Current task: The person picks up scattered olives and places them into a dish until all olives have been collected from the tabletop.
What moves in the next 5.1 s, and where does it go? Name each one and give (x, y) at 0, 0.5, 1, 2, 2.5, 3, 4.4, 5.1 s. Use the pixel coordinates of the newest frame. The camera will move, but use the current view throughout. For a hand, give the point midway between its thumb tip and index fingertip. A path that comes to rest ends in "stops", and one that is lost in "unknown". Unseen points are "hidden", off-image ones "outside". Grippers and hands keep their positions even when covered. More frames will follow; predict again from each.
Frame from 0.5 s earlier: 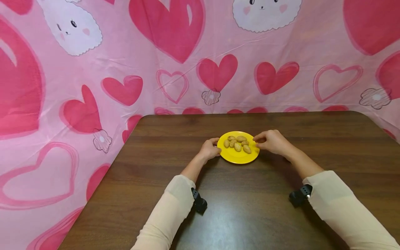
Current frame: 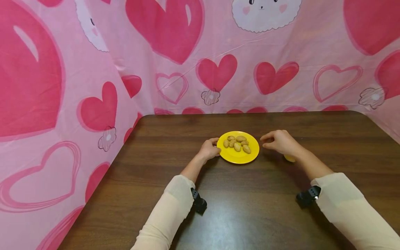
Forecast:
yellow-green olive: (291, 151) (291, 151) (291, 151) (290, 151) (290, 151) (288, 149) (265, 144) (251, 144)
right hand: (264, 144) (274, 144) (285, 146) (291, 151) (293, 153) (291, 149) (267, 145) (254, 145)

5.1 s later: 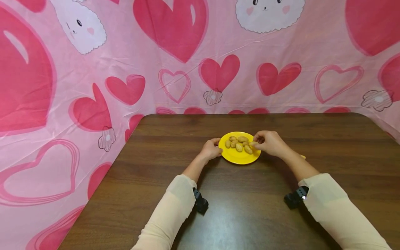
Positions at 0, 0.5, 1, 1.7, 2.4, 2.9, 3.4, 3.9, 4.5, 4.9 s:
yellow-green olive: (253, 144) (244, 147) (234, 148) (231, 154) (233, 154) stops
right hand: (256, 145) (246, 147) (234, 150) (229, 155) (233, 154) (234, 152) (245, 148) (260, 145) (276, 148) (285, 150)

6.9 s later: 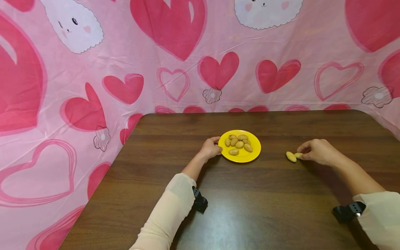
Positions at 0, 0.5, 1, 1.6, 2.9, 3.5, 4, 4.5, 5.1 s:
yellow-green olive: (299, 155) (299, 154) (296, 151) (284, 147) (265, 148) (258, 149) (250, 150) (246, 154) (246, 154)
right hand: (301, 156) (302, 156) (299, 153) (287, 150) (267, 150) (259, 151) (252, 151) (247, 155) (247, 156)

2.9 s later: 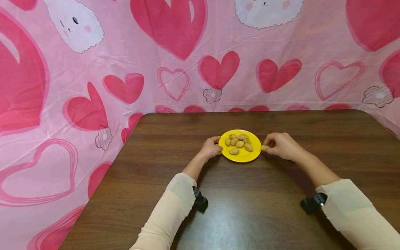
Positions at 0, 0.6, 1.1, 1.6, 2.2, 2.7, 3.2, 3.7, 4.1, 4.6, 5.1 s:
yellow-green olive: (265, 148) (259, 149) (251, 150) (246, 153) stops
right hand: (267, 150) (260, 150) (253, 151) (247, 154) (247, 155) (247, 154) (248, 153) (252, 152) (258, 151) (268, 150) (280, 148)

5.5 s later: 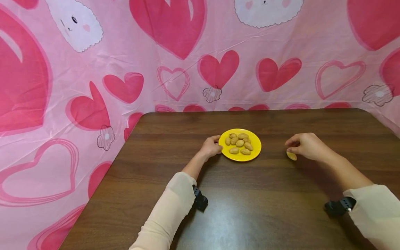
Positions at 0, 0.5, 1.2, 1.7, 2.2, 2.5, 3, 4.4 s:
yellow-green olive: (291, 156) (291, 156) (291, 155) (289, 155) (287, 152) (283, 149) (279, 147) (250, 139)
right hand: (289, 149) (292, 153) (291, 156) (291, 157) (288, 154) (286, 152) (282, 149) (250, 143)

